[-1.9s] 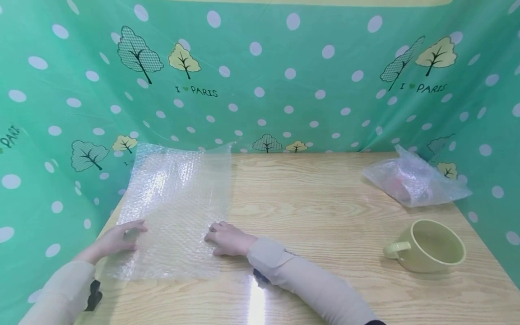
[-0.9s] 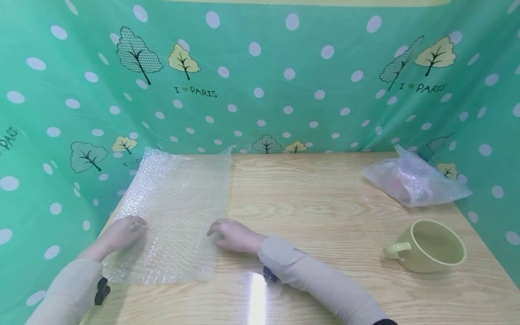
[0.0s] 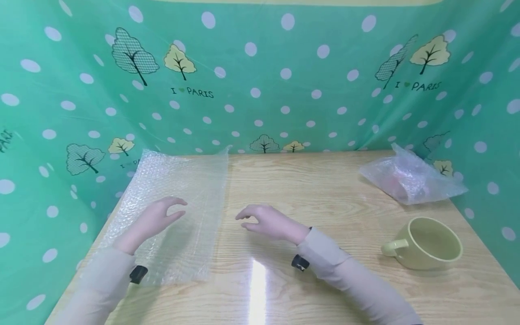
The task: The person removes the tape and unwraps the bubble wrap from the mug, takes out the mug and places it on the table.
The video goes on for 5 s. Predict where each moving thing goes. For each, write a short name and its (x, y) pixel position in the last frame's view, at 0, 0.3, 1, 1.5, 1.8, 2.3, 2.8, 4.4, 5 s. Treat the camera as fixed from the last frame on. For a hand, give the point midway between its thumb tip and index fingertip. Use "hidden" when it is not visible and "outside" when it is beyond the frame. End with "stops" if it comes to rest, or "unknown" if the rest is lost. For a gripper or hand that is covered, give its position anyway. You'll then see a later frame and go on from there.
bubble wrap with pink tape: (410, 178) (410, 178) (410, 178) (410, 178) (410, 178) (410, 178) (410, 178) (400, 179) (398, 175)
left hand: (179, 209) (198, 205) (231, 200) (251, 202) (258, 204) (270, 212) (281, 222) (299, 243) (297, 244)
right hand: (236, 224) (253, 213) (301, 186) (329, 168) (342, 163) (368, 163) (392, 159) (399, 159) unknown

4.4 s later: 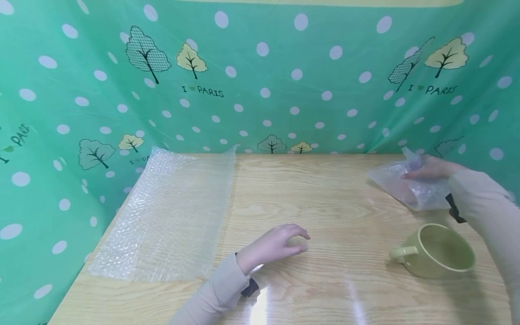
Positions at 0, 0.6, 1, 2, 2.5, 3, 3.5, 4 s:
bubble wrap with pink tape: (415, 184) (413, 180) (412, 176) (371, 186) (343, 197) (318, 205) (305, 209) (298, 211)
small pink mug: (413, 187) (410, 183) (408, 181) (368, 190) (340, 201) (318, 208) (304, 212) (297, 214)
left hand: (306, 246) (304, 246) (303, 244) (290, 239) (279, 233) (271, 229) (261, 224) (256, 222)

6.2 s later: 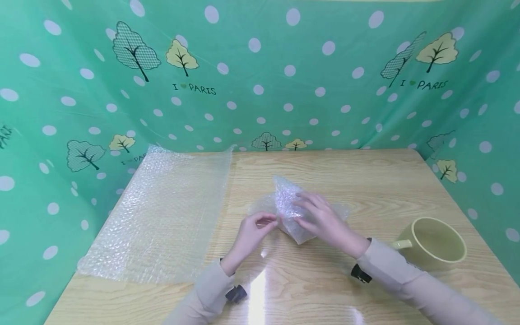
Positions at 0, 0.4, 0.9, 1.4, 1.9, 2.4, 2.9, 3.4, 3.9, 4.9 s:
left hand: (274, 222) (276, 223) (278, 223) (278, 224) (278, 226) (276, 227) (277, 226) (274, 222) (277, 216) (278, 209)
right hand: (292, 214) (293, 216) (294, 217) (294, 217) (293, 217) (293, 217) (294, 217) (293, 218) (291, 214) (295, 203)

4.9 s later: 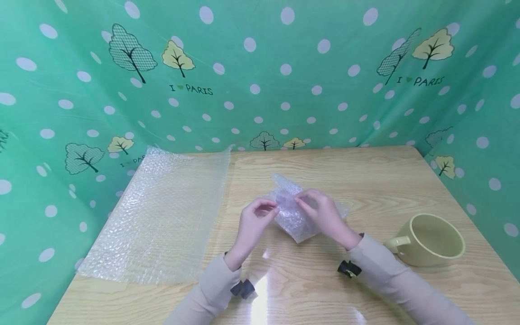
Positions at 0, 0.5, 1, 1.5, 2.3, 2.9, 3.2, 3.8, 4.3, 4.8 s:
bubble wrap with pink tape: (296, 211) (297, 211) (299, 209) (302, 206) (306, 200) stops
left hand: (275, 207) (285, 212) (291, 215) stops
right hand: (293, 201) (296, 196) (302, 188) (308, 180) (316, 165) (324, 159) (326, 158) (330, 157) stops

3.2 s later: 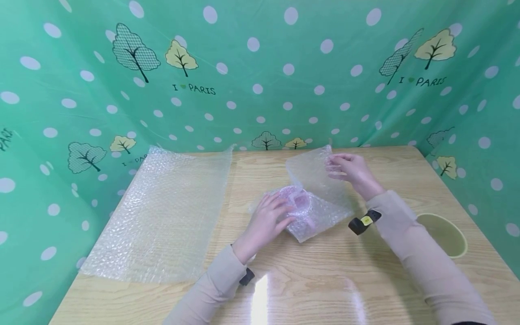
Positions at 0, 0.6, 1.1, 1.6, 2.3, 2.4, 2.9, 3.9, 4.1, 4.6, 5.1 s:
right hand: (329, 158) (332, 157) (333, 157) (334, 158) (335, 155) (336, 154) (338, 153) (321, 178) (318, 184) (310, 199) (305, 209)

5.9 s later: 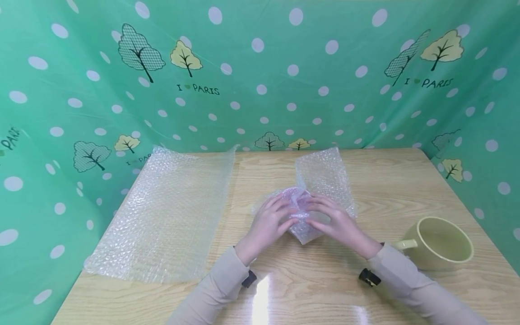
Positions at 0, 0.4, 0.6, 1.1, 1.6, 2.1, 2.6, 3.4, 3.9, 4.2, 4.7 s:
left hand: (295, 218) (296, 218) (295, 217) (290, 211) (284, 203) (280, 198) (278, 191) (271, 176) (265, 169) (261, 167) (258, 166)

